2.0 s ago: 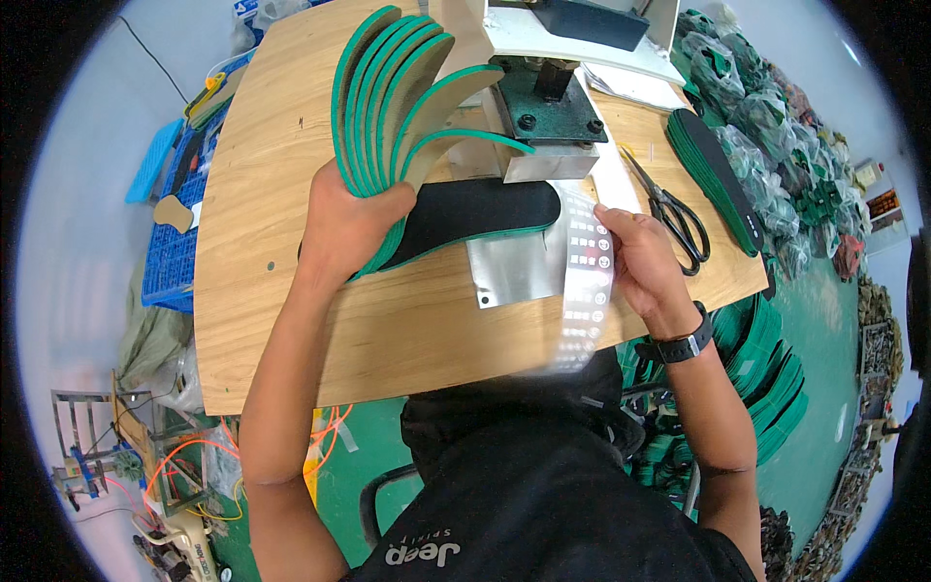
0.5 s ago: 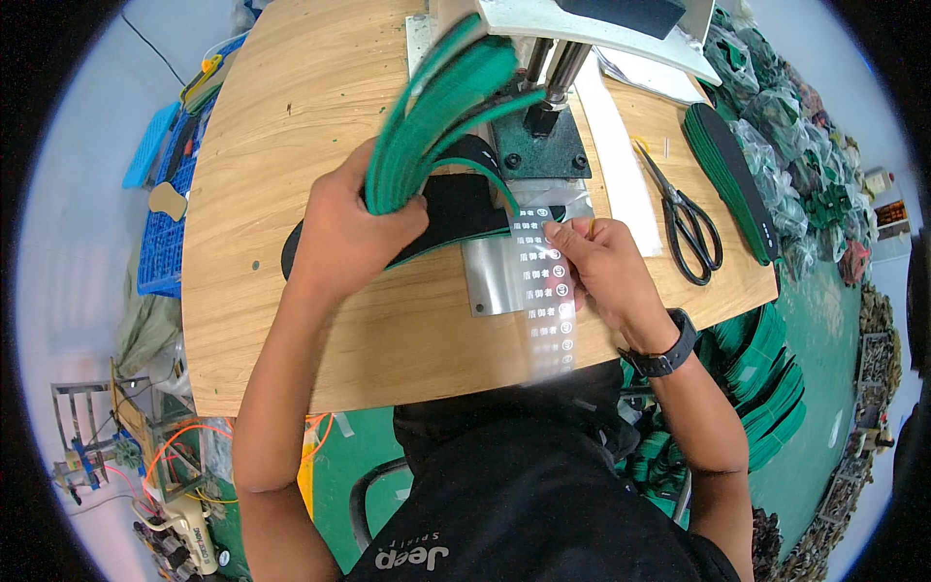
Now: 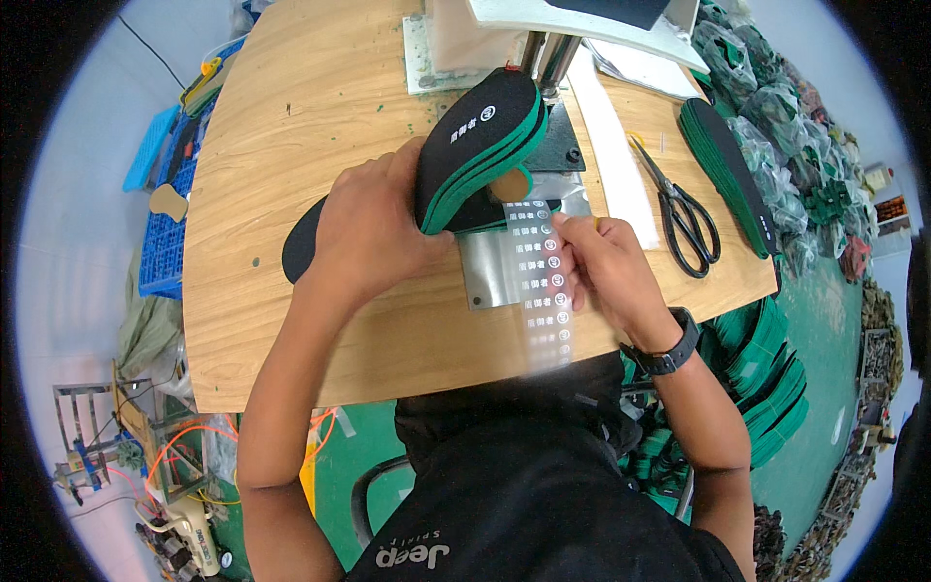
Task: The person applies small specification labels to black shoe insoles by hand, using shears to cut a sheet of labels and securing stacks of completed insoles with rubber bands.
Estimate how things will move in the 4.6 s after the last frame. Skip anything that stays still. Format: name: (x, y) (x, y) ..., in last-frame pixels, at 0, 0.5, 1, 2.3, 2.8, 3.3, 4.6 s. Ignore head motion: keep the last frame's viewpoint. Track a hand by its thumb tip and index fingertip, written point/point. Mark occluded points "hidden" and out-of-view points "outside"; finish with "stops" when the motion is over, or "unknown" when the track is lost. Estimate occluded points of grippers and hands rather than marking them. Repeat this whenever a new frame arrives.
stack of green and black insoles: (454, 182) (458, 177) (360, 166) (359, 167) (364, 169) stops
clear strip of white labels: (541, 282) (568, 281) (542, 274) (543, 273) (541, 274) (669, 257) (576, 293)
left hand: (440, 231)/(431, 144) (438, 226)/(428, 144) (367, 187)/(362, 176) (365, 195)/(359, 176) (372, 196)/(365, 181) stops
right hand: (560, 217)/(557, 256) (589, 231)/(579, 247) (547, 210)/(551, 242) (552, 227)/(546, 249) (544, 230)/(548, 257) (660, 203)/(633, 188) (597, 240)/(591, 272)

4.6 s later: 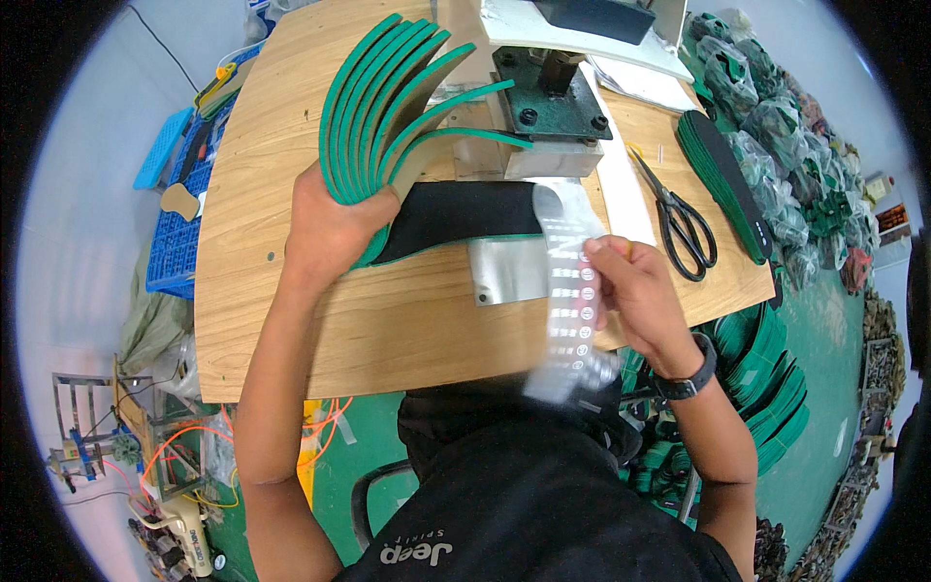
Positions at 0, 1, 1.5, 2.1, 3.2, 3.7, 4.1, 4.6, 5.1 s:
stack of green and black insoles: (378, 172) (345, 177) (397, 162) (379, 171) (388, 172) (395, 169) (397, 172) (390, 170) (381, 170)
clear strip of white labels: (572, 291) (701, 235) (657, 264) (577, 267) (568, 263) (578, 279) (572, 266) (553, 268) (542, 269)
left hand: (384, 194)/(377, 179) (355, 183)/(347, 175) (393, 189)/(383, 163) (387, 189)/(378, 168) (392, 199)/(384, 168) (395, 202)/(391, 155) (394, 204)/(391, 154) (392, 199)/(387, 165) (390, 193)/(382, 163)
right hand: (591, 241)/(586, 271) (743, 226)/(719, 213) (701, 220)/(681, 215) (586, 217)/(569, 226) (582, 216)/(569, 214) (622, 239)/(598, 221) (577, 245)/(566, 248) (561, 236)/(558, 252) (548, 243)/(554, 262)

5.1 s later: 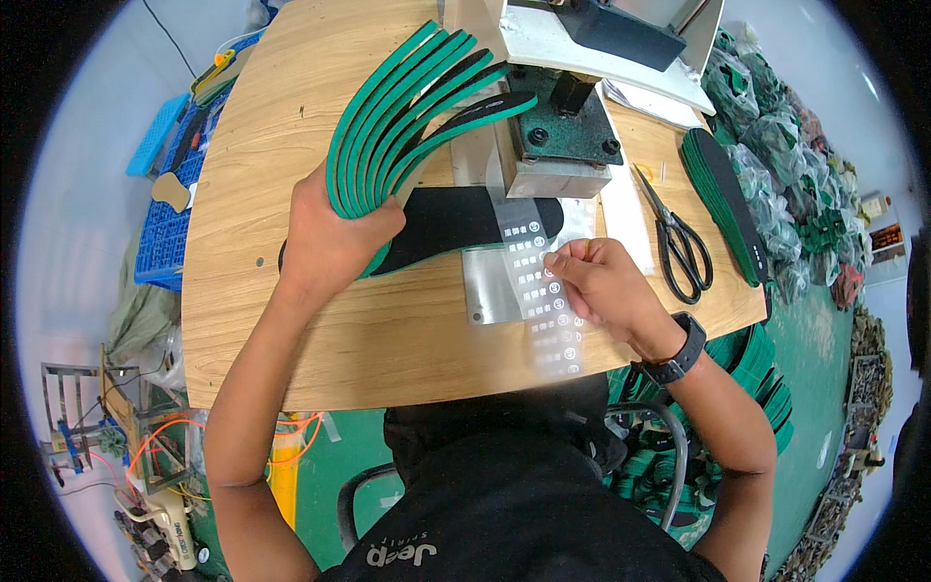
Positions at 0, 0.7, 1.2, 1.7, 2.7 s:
right hand: (549, 261)/(554, 281) (548, 246)/(561, 274) stops

